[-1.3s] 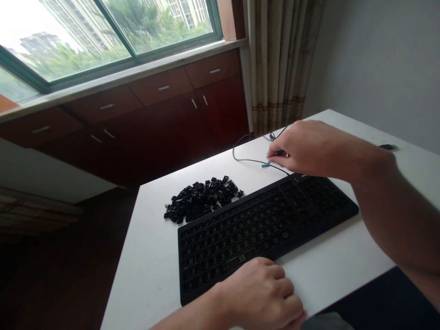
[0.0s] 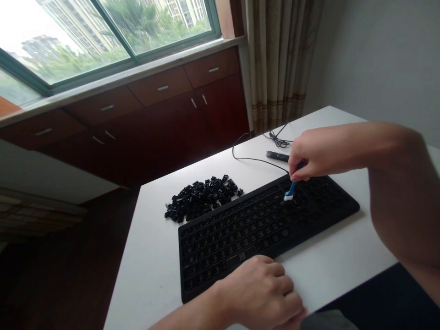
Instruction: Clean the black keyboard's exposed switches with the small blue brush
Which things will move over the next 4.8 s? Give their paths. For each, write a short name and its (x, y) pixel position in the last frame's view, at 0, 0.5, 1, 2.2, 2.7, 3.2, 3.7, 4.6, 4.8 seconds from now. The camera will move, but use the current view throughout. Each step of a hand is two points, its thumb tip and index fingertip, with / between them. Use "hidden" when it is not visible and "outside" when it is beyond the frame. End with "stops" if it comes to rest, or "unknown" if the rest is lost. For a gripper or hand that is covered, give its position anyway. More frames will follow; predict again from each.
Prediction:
small blue brush with white bristles: (292, 188) (275, 166) (280, 170) (282, 202) (287, 195) (298, 210) (310, 226) (324, 228) (321, 218)
left hand: (305, 314)/(280, 307) (306, 316)/(283, 308) (306, 316)/(281, 308) (305, 314)/(283, 309) (306, 314)/(283, 308) (303, 315)/(280, 308) (298, 317)/(277, 310) (298, 323)/(276, 312) (296, 321)/(276, 313)
right hand: (299, 178)/(300, 183) (278, 158)/(278, 160) (284, 162)/(287, 165) (286, 186)/(292, 192) (290, 184)/(298, 188) unknown

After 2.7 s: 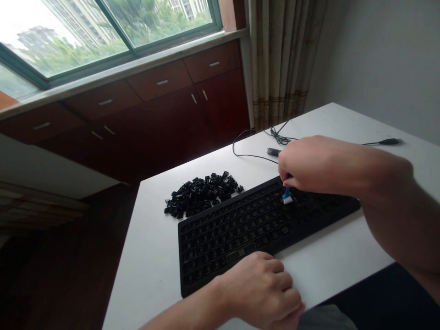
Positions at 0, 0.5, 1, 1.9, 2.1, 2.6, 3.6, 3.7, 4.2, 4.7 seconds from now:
small blue brush with white bristles: (287, 193) (297, 208) (310, 225) (323, 226) (320, 216) (305, 182) (303, 185) (305, 167) (305, 216) (334, 274)
left hand: (303, 310)/(281, 304) (300, 311)/(278, 304) (295, 313)/(275, 306) (295, 318)/(274, 308) stops

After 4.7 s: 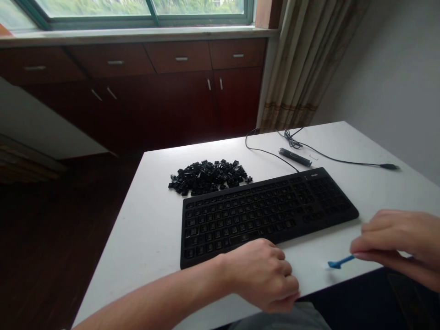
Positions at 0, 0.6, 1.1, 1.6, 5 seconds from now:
small blue brush with white bristles: (343, 261) (313, 216) (323, 243) (311, 231) (292, 175)
right hand: (362, 242)/(349, 251) (349, 228)/(330, 224) (342, 235)/(327, 237) (336, 231)/(323, 230) (296, 163)/(295, 167)

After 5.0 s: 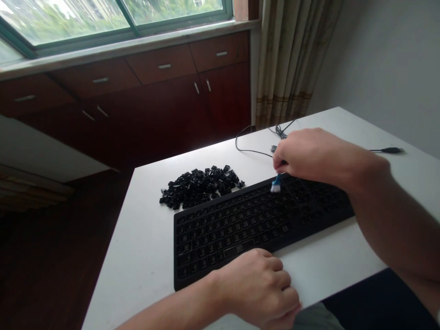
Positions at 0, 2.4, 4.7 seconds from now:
small blue brush with white bristles: (278, 180) (292, 188) hidden
right hand: (280, 166)/(281, 170) (302, 175)/(296, 179) unknown

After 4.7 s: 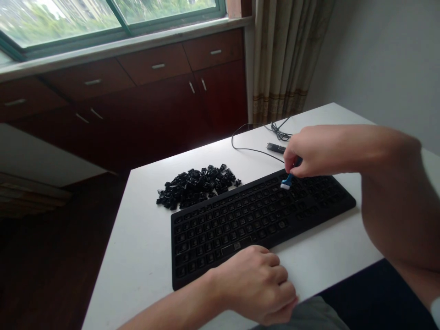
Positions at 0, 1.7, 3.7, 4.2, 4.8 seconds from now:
small blue brush with white bristles: hidden (287, 190) hidden hidden (321, 152)

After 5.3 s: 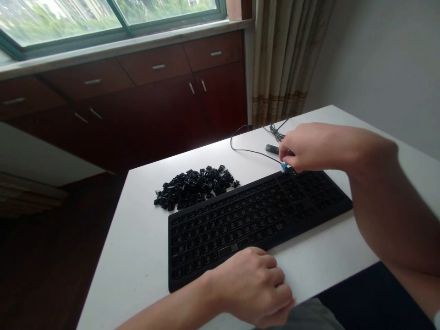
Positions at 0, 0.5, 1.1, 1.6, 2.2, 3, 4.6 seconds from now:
small blue brush with white bristles: (284, 166) (275, 146) (269, 152) (262, 155) (273, 185) (274, 172) (282, 189)
right hand: (289, 164)/(290, 168) (277, 147)/(278, 148) (272, 153)/(275, 154) (269, 156)/(271, 159) (277, 177)/(277, 181) (279, 165)/(282, 168) (285, 181)/(288, 182)

